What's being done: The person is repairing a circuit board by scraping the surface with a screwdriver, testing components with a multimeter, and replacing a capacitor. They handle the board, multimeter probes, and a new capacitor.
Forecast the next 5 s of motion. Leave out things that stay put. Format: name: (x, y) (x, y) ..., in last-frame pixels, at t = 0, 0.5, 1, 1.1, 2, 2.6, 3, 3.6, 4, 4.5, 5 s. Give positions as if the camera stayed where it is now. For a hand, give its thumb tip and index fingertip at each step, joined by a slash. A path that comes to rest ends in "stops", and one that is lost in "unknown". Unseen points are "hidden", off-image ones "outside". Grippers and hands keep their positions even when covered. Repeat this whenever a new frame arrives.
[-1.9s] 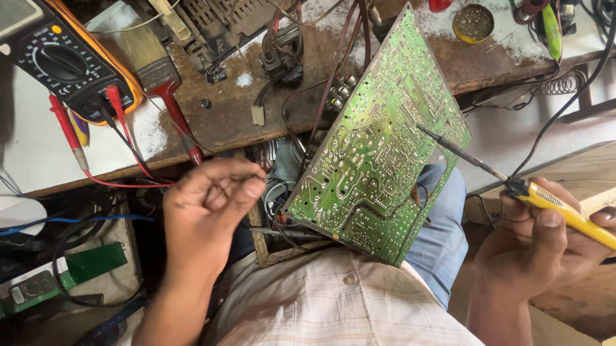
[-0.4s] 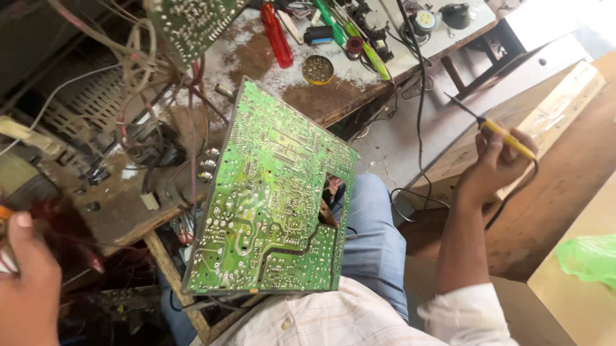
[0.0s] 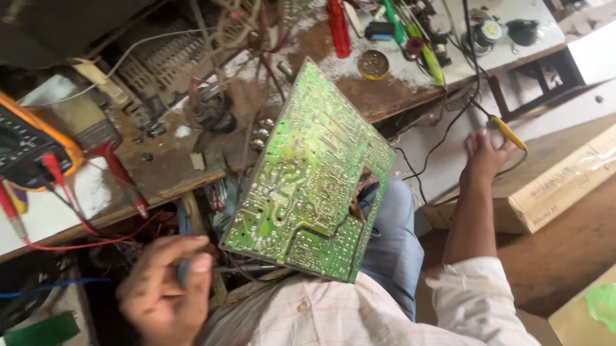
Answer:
large TV circuit board: (310, 178) (307, 186) (304, 190) (303, 190) (329, 194) (268, 239) (249, 242) (262, 181) (260, 188) stops
left hand: (203, 253)/(194, 239) (301, 282)/(300, 251) (286, 267)/(256, 283) (285, 267)/(254, 282) (305, 299)/(300, 250) outside/(215, 247) (320, 336)/(251, 231) (331, 271)/(310, 224) (291, 285)/(302, 273) (189, 291)/(176, 294) (214, 303)/(214, 297)
right hand: (482, 128)/(492, 123) (392, 192)/(393, 169) (396, 172)/(403, 156) (392, 166)/(397, 154) (450, 180)/(454, 201) (408, 209)/(415, 199) (391, 219)/(395, 209) (387, 226)/(382, 209) (399, 228)/(396, 221) (470, 226)/(448, 225) (367, 233)/(375, 236)

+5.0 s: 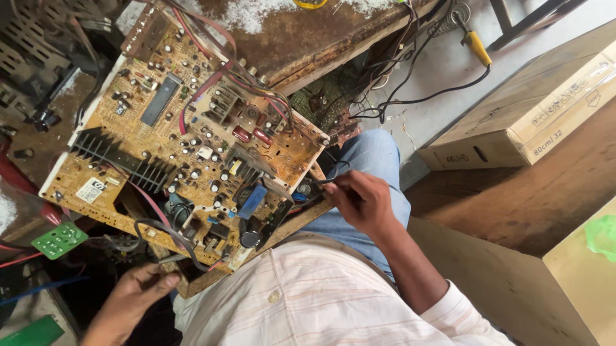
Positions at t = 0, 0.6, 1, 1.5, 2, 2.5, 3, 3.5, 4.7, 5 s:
red-handled cleaning brush: hidden hidden hidden hidden hidden (409, 181) (364, 143) (355, 173) (366, 199) (365, 192)
left hand: (182, 275)/(184, 269) (137, 258)/(132, 251) (76, 266)/(58, 259) (87, 308)/(72, 294) (81, 297)/(66, 287) (286, 243)/(277, 190) (287, 223)/(282, 185) (287, 218)/(282, 184) (288, 227)/(281, 196) (290, 226)/(279, 195)
right hand: (329, 186)/(338, 188) (338, 180)/(335, 175) outside outside outside (378, 180)/(386, 165) (344, 136)/(346, 124) (340, 165)/(336, 164) (336, 188)/(339, 189) (338, 196)/(336, 191)

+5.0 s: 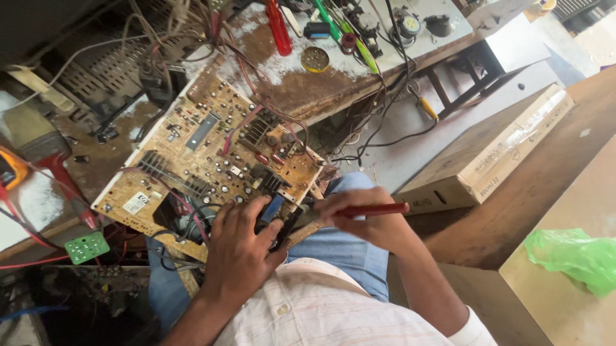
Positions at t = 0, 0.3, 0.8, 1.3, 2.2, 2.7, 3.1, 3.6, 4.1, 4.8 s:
red-handled cleaning brush: (351, 210) (393, 151) (267, 26) (267, 26) hidden hidden hidden hidden hidden hidden
red multimeter probe: outside outside outside outside (143, 333) outside (322, 342) (326, 258) (331, 215) (323, 212)
black and grey multimeter probe: hidden hidden hidden hidden hidden outside (399, 263) (362, 205) (356, 210) (354, 210)
left hand: (286, 250)/(278, 222) (289, 265)/(272, 229) (14, 297)/outside outside (167, 295)/(161, 282) outside outside/(324, 300) (289, 279)/(311, 233) (317, 221)/(321, 207) (310, 218)/(312, 204)
right hand: (328, 221)/(327, 216) (389, 148)/(399, 145) (328, 23)/outside (397, 170)/(395, 165) (356, 209)/(349, 204) (308, 312)/(297, 280) (372, 245)/(360, 229) (347, 199)/(347, 193) (337, 207)/(338, 198) (335, 207)/(337, 198)

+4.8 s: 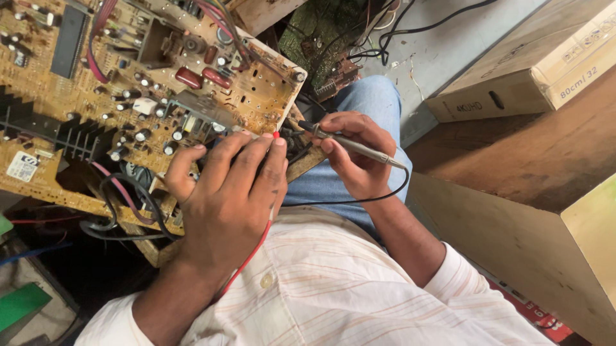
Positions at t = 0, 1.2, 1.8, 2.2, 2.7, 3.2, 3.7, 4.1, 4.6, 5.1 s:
red multimeter probe: (276, 168) (276, 156) (268, 169) (268, 171) (263, 167) (244, 190) (252, 159) stops
left hand: (278, 163)/(279, 143) (278, 166)/(282, 143) (273, 158)/(272, 136) (271, 160)/(269, 131) (272, 154)/(268, 136) (268, 182)/(248, 159) (267, 162)/(256, 145) (271, 153)/(254, 147) stops
right hand: (324, 141)/(327, 127) (317, 141)/(320, 126) (322, 142)/(320, 126) (318, 142)/(316, 124) (320, 138)/(313, 122) (329, 152)/(328, 137) (326, 153)/(325, 134) stops

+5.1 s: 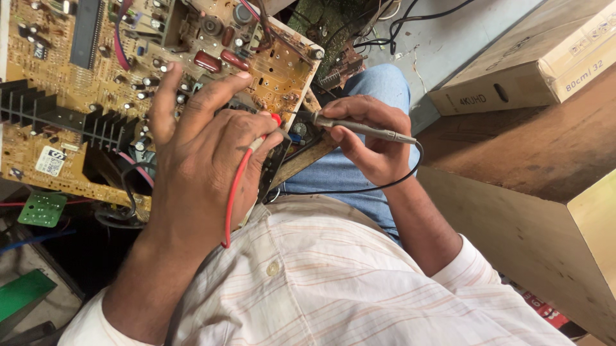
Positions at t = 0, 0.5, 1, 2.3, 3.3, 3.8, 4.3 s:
red multimeter probe: (265, 132) (265, 131) (267, 132) (264, 137) (267, 133) (269, 129) (267, 147)
black and grey multimeter probe: (360, 128) (363, 129) (360, 129) (351, 138) (350, 135) (350, 134) (368, 146)
left hand: (282, 134)/(268, 125) (282, 134)/(267, 123) (284, 133)/(268, 125) (281, 132)/(269, 126) (279, 132)/(267, 125) (279, 129)/(265, 124) (287, 161)/(279, 146)
right hand: (335, 133)/(333, 115) (339, 132)/(336, 115) (336, 133)/(334, 117) (329, 144)/(322, 130) (328, 142)/(323, 127) (329, 142)/(323, 125) (351, 145)/(346, 130)

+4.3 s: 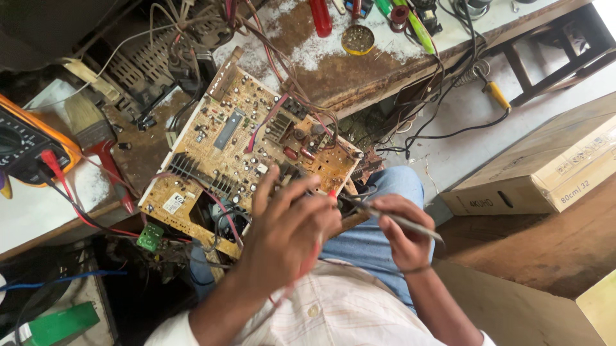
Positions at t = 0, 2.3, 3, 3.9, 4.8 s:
green plastic bag: hidden outside (494, 300) (430, 296) (418, 280)
small module with capacitors: hidden hidden hidden (432, 287) (405, 289)
left hand: (337, 222)/(335, 211) (186, 201)/(175, 178) (394, 286)/(394, 271) outside outside/(405, 336)
right hand: (381, 218)/(377, 206) outside outside (431, 338)/(443, 287) (428, 288)/(421, 283)

